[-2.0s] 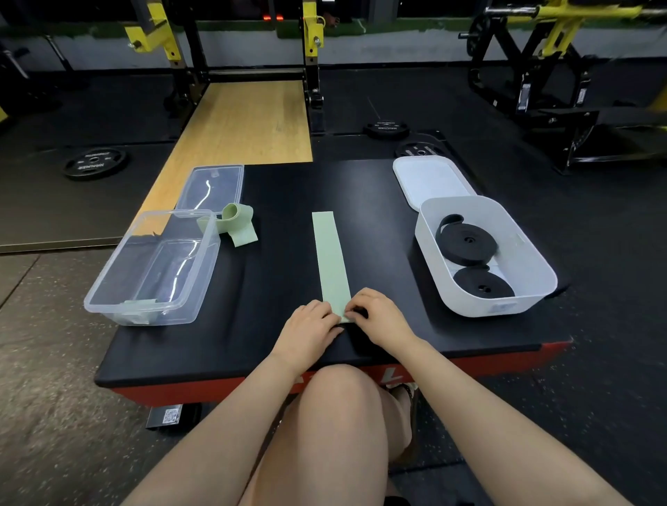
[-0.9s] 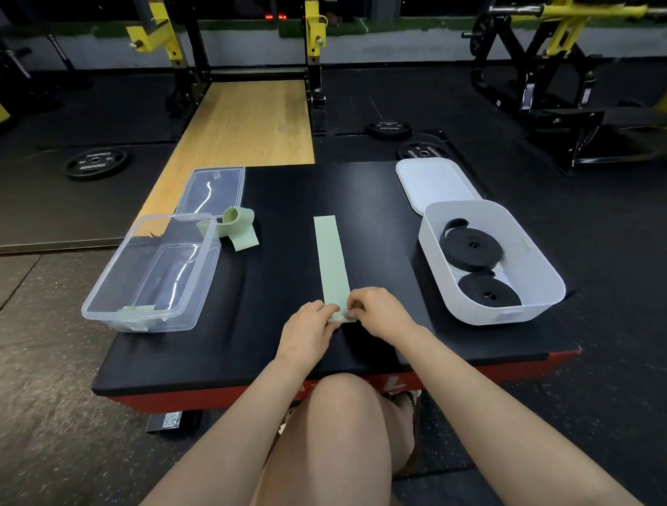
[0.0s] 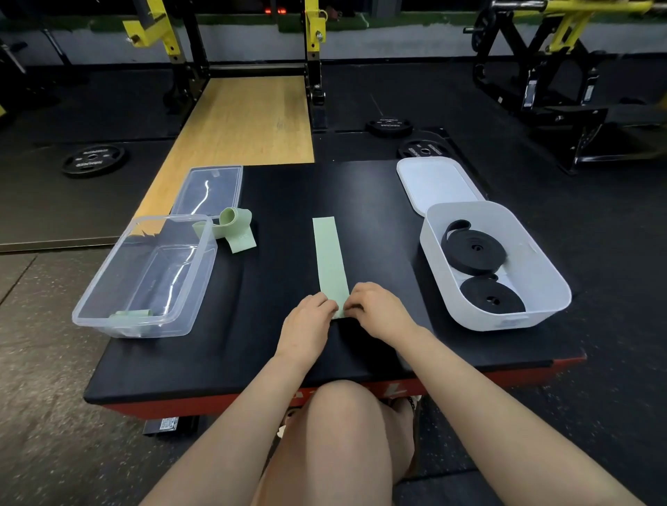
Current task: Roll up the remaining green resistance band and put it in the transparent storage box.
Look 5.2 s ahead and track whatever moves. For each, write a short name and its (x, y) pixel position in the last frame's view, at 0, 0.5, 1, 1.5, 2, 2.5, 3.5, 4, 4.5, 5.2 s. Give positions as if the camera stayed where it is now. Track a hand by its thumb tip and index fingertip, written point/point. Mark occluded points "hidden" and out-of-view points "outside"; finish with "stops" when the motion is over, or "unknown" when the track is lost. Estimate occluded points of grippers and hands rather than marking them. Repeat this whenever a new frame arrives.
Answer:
light green resistance band: (330, 268) (331, 266) (331, 281) (330, 289) (330, 286) (330, 282) (329, 276) (329, 273) (328, 269) (327, 266)
left hand: (330, 305)/(334, 305) (331, 306)/(333, 304) (330, 322)/(333, 318) (333, 326)/(336, 320) (333, 322)/(332, 317) (329, 311)/(330, 308) (329, 303)/(326, 296) (324, 302)/(323, 295) (323, 293)/(323, 284) (323, 288)/(324, 283)
right hand: (348, 305)/(342, 306) (345, 301)/(342, 302) (345, 324)/(341, 320) (348, 329)/(342, 328) (347, 316)/(342, 317) (347, 315)/(341, 316) (344, 304)/(342, 305) (344, 294)/(341, 294) (343, 291)/(340, 290) (338, 284)/(337, 282)

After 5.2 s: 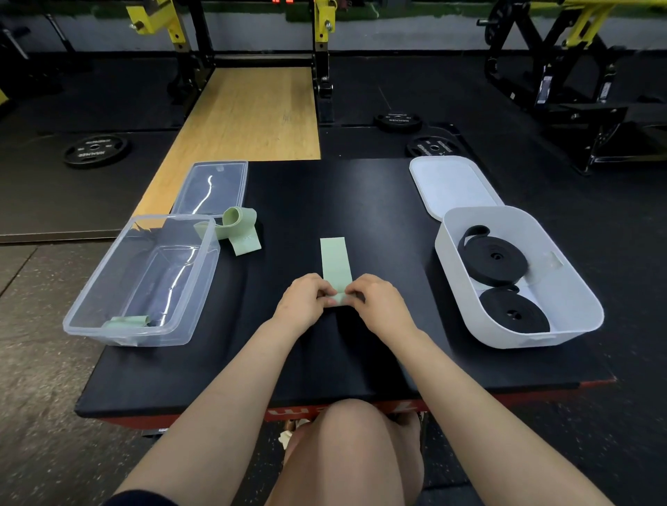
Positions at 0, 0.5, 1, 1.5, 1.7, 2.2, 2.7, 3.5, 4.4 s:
light green resistance band: (337, 273) (336, 269) (335, 265) (335, 261) (335, 260) (335, 257) (335, 252) (334, 246) (333, 241)
left hand: (332, 297)/(333, 290) (335, 289)/(334, 283) (330, 283)/(329, 279) (333, 281)/(330, 270) (328, 276)/(328, 269) (327, 262)/(329, 259) (332, 261)/(330, 253) (326, 253)/(325, 244) (330, 241)/(323, 233)
right hand: (348, 293)/(346, 290) (346, 288)/(346, 282) (343, 283)/(343, 277) (341, 273)/(341, 269) (342, 266)/(343, 264) (345, 265)/(342, 264) (345, 252)/(344, 254) (341, 241)/(339, 238) (339, 237)/(338, 234)

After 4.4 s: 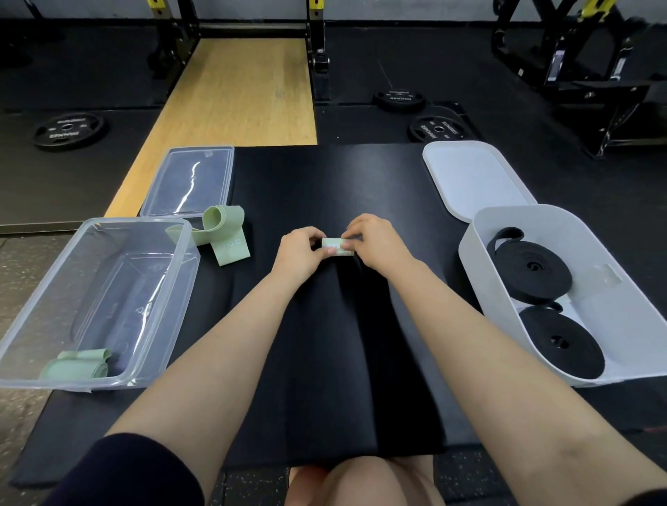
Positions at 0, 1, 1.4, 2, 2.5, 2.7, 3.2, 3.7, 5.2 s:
light green resistance band: (337, 246) (292, 251) (152, 271) (94, 353) (113, 376) (119, 376) (122, 378) stops
light green resistance band: (221, 231) (221, 231) (221, 231) (221, 231) (221, 231) (221, 231) (221, 231) (220, 235) (276, 229)
left hand: (333, 247)/(325, 237) (291, 259)/(285, 243) (160, 281)/(155, 260) (100, 360)/(108, 341) (126, 350)/(120, 350) (124, 352)/(119, 351) (107, 369)/(133, 359) (147, 252)/(152, 251) (233, 195)/(234, 186)
right hand: (344, 242)/(343, 237) (294, 256)/(292, 242) (160, 279)/(165, 264) (104, 356)/(116, 337) (126, 351)/(119, 345) (128, 349)/(126, 342) (119, 363)/(136, 339) (187, 232)/(190, 231) (284, 224)/(283, 229)

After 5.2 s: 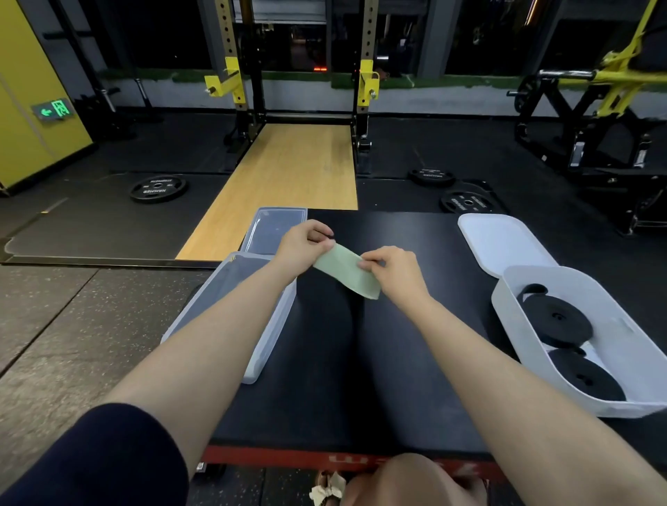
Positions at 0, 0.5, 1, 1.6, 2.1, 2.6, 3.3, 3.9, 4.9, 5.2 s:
light green resistance band: (347, 269) (389, 282) (420, 310) (401, 308) (399, 316) (402, 314) (407, 312) (410, 314) (414, 333) (414, 332)
left hand: (332, 240)/(332, 234) (366, 235)/(368, 229) (404, 241)/(400, 233) (381, 256)/(380, 249) (385, 258)/(384, 251) (387, 305)/(395, 294) (407, 354)/(411, 340) (402, 366)/(408, 364) (405, 380)/(414, 383) (413, 391)/(415, 380)
right hand: (364, 262)/(362, 266) (396, 256)/(399, 252) (438, 270)/(432, 269) (405, 266)/(401, 267) (407, 269)/(404, 268) (419, 301)/(423, 303) (421, 350)/(417, 334) (430, 367)/(424, 364) (432, 384)/(425, 384) (433, 385)/(426, 386)

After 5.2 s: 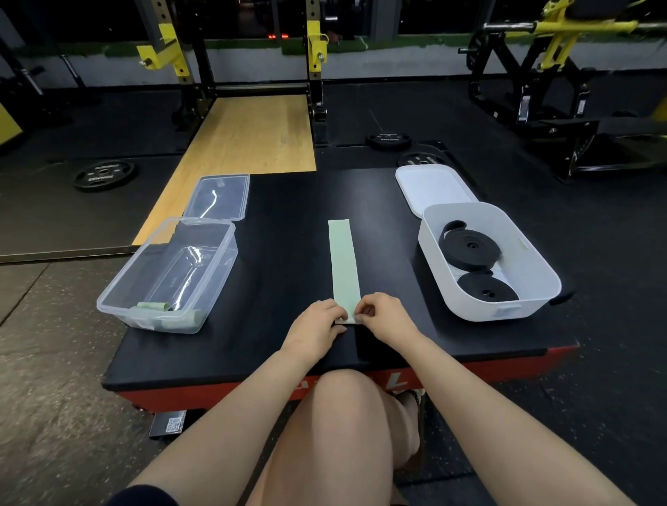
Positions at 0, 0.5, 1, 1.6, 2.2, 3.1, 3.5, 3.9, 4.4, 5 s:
light green resistance band: (344, 271) (344, 269) (344, 267) (343, 265) (343, 261) (343, 255) (342, 253) (342, 250) (341, 248) (340, 244)
left hand: (343, 320)/(346, 312) (337, 311)/(343, 313) (339, 306)/(343, 306) (338, 305)/(340, 305) (339, 296)/(341, 296) (339, 286)/(338, 283) (335, 279)/(338, 279) (338, 281)/(339, 273) (335, 266)/(337, 270) (338, 263)/(337, 265)
right hand: (362, 314)/(356, 316) (355, 311)/(354, 310) (358, 308)/(356, 310) (354, 301)/(352, 300) (358, 289)/(352, 291) (356, 278)/(351, 281) (352, 278)/(350, 280) (352, 272)/(349, 274) (350, 270)/(348, 270) (351, 257)/(348, 260)

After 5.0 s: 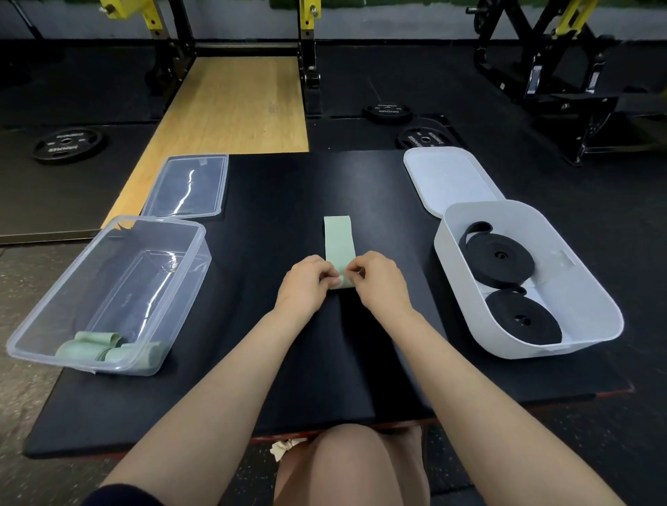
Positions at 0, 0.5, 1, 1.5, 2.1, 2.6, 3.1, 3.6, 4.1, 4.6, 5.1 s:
light green resistance band: (340, 252) (340, 248) (340, 244) (340, 240) (340, 233) (340, 229) (340, 224) (340, 220) (341, 218) (327, 224) (229, 236)
left hand: (336, 276)/(335, 279) (336, 268)/(334, 267) (335, 259)/(333, 258) (335, 263)/(332, 251) (332, 245)/(331, 235) (329, 231)/(328, 232) (328, 230)/(331, 224) (328, 214)/(328, 197) (337, 218)/(334, 210) (323, 224)/(319, 216) (222, 234)/(227, 215)
right hand: (353, 269)/(349, 272) (347, 264)/(345, 267) (349, 258)/(347, 255) (347, 250)/(346, 249) (346, 246)/(347, 235) (346, 241)/(347, 231) (347, 225)/(347, 218) (347, 221)/(348, 214) (347, 218)/(349, 205) (332, 228)/(329, 219) (234, 241)/(231, 226)

